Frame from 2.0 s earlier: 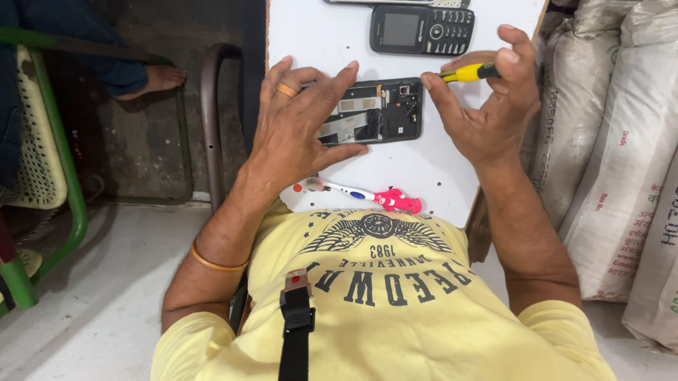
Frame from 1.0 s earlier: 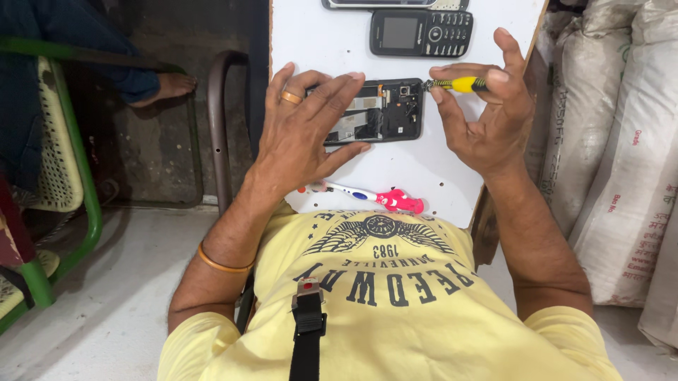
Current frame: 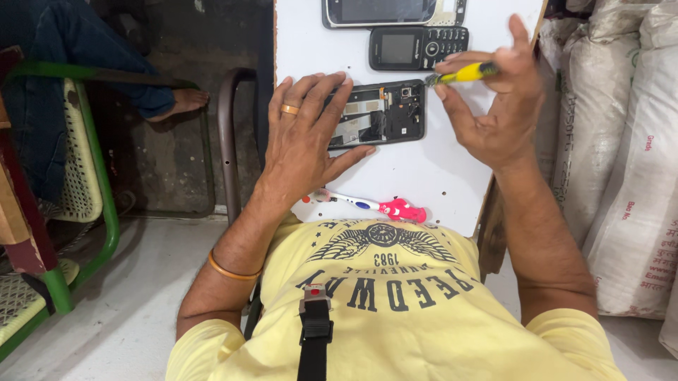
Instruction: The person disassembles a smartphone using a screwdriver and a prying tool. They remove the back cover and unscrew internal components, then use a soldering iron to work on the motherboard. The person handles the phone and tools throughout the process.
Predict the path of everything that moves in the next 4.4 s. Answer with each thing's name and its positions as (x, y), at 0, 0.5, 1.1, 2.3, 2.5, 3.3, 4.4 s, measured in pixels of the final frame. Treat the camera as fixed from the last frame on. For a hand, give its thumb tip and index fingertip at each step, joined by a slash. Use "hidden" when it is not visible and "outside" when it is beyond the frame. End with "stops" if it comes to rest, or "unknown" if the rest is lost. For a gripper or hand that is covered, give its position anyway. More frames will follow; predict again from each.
yellow and black screwdriver: (468, 73) (468, 76) (504, 67) (466, 83) (467, 79) (463, 87) (463, 78)
right hand: (437, 84)/(496, 42) (443, 93)/(497, 69) (464, 80)/(560, 35) (445, 89)/(492, 65) (442, 88)/(494, 65) (439, 93)/(484, 84) (440, 86)/(493, 66)

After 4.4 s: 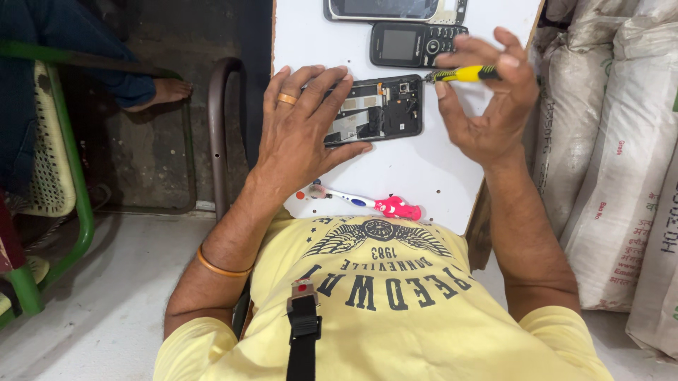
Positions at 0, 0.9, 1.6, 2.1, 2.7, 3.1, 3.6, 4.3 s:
yellow and black screwdriver: (467, 73) (473, 67) (472, 69) (474, 66) (474, 67) (471, 79) (504, 70) (469, 93)
right hand: (441, 81)/(501, 61) (443, 77)/(515, 45) (445, 80)/(509, 49) (443, 78)/(511, 47) (443, 80)/(510, 51) (444, 89)/(497, 72) (471, 87)/(573, 53) (442, 97)/(489, 85)

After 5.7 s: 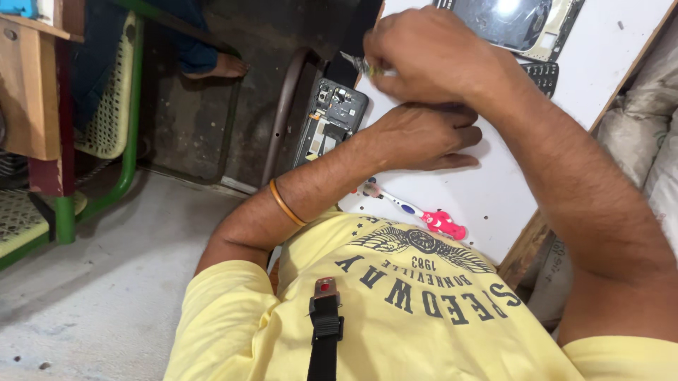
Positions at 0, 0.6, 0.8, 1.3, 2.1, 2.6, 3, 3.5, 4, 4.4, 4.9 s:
yellow and black screwdriver: (379, 72) (371, 68) (485, 114) (540, 122) (527, 182) (581, 144) (582, 127) (534, 86) (534, 112) (536, 140) (559, 161)
opened black smartphone: (329, 132) (341, 135) (394, 140) (450, 113) (460, 109) (451, 112) (444, 127) (443, 128) (448, 131) stops
black keypad phone: (509, 81) (509, 81) (522, 77) (513, 49) (517, 55) stops
left hand: (470, 164)/(458, 143) (464, 194)/(473, 190) (449, 200)/(464, 195) (438, 141)/(442, 97) (472, 169)/(478, 154) (463, 154)/(477, 96) (449, 175)/(471, 117) (450, 173)/(466, 120) (456, 129)/(467, 100) (472, 133)/(489, 107) (487, 157)/(498, 133)
right hand: (381, 76)/(384, 63) (354, 107)/(341, 67) (443, 132)/(446, 93) (512, 107)/(526, 81) (525, 198)/(538, 171) (579, 151)/(655, 135) (561, 131)/(640, 116) (539, 112)/(553, 97) (547, 122)/(549, 118) (543, 146)/(555, 146) (562, 173)/(584, 153)

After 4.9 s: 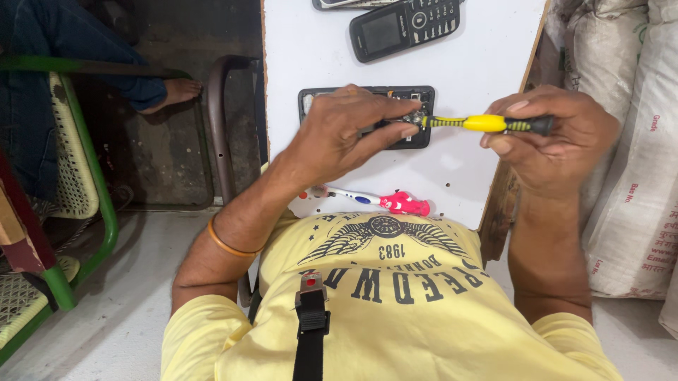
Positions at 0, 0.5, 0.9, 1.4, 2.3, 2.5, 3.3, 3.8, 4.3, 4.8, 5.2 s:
yellow and black screwdriver: (482, 124) (506, 92) (491, 101) (491, 95) (476, 77) (467, 84) (472, 76) (469, 72) (476, 71) (458, 85) (464, 77)
left hand: (411, 136)/(417, 108) (402, 148)/(393, 81) (402, 159)/(390, 89) (405, 148)/(388, 76) (403, 153)/(387, 77) (403, 152)/(387, 76) (399, 155)/(384, 78) stops
right hand: (487, 135)/(507, 108) (508, 97)/(576, 74) (483, 111)/(539, 95) (468, 97)/(538, 81) (452, 82)/(518, 67) (442, 84)/(506, 72) (442, 84)/(505, 63) (442, 74)/(511, 50) (436, 77)/(521, 51) (435, 86)/(489, 69) (435, 81)/(500, 62)

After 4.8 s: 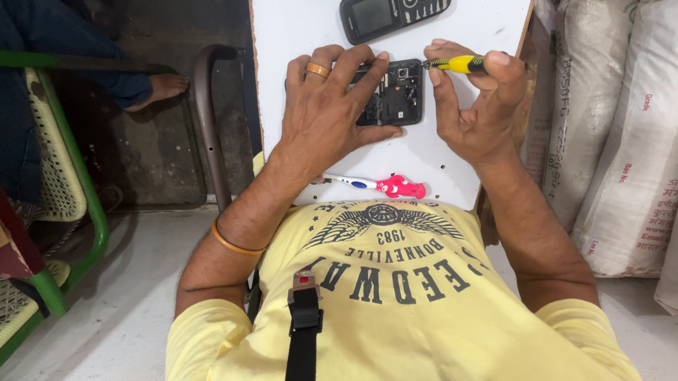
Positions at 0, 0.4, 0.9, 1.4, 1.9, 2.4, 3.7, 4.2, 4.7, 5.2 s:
yellow and black screwdriver: (461, 65) (466, 56) (474, 52) (466, 59) (477, 51) (466, 62) (522, 31) (514, 36) (508, 37) (531, 28)
left hand: (396, 140)/(381, 61) (396, 141)/(383, 61) (396, 139)/(382, 60) (396, 140)/(383, 60) (397, 142)/(385, 61) (396, 143)/(383, 62) (402, 133)/(384, 54) (403, 135)/(387, 56) (404, 134)/(386, 53) (388, 139)/(373, 50)
right hand: (436, 67)/(495, 45) (435, 62)/(506, 37) (440, 60)/(523, 25) (444, 66)/(499, 33) (435, 65)/(505, 37) (440, 72)/(494, 52) (480, 51)/(595, 8) (474, 52)/(580, 19) (469, 56)/(580, 17) (487, 49)/(621, 14)

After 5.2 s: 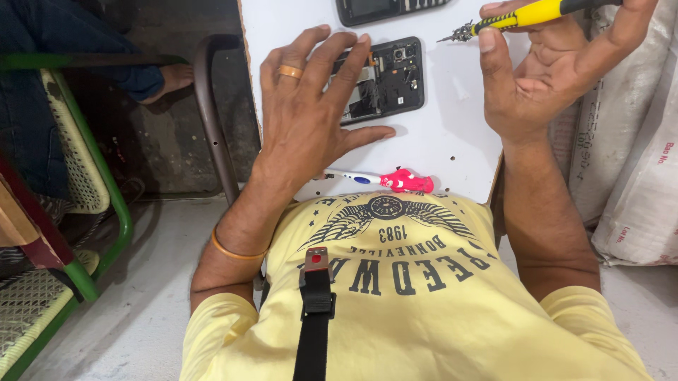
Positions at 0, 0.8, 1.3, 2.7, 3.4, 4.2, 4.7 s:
yellow and black screwdriver: (535, 13) (536, 15) (536, 17) (513, 15) (533, 15) (534, 14) (565, 4)
opened black smartphone: (354, 85) (352, 84) (355, 90) (354, 94) (342, 61) (354, 66) (338, 71)
left hand: (387, 137)/(365, 46) (341, 140)/(307, 53) (343, 142)/(312, 61) (341, 146)/(309, 70) (323, 132)/(267, 51) (326, 133)/(274, 57) (302, 137)/(253, 49)
right hand: (489, 37)/outside (485, 41)/outside (487, 43)/outside (471, 40)/(596, 3) (488, 31)/(502, 15) (492, 28)/(503, 13) (513, 34)/(643, 5)

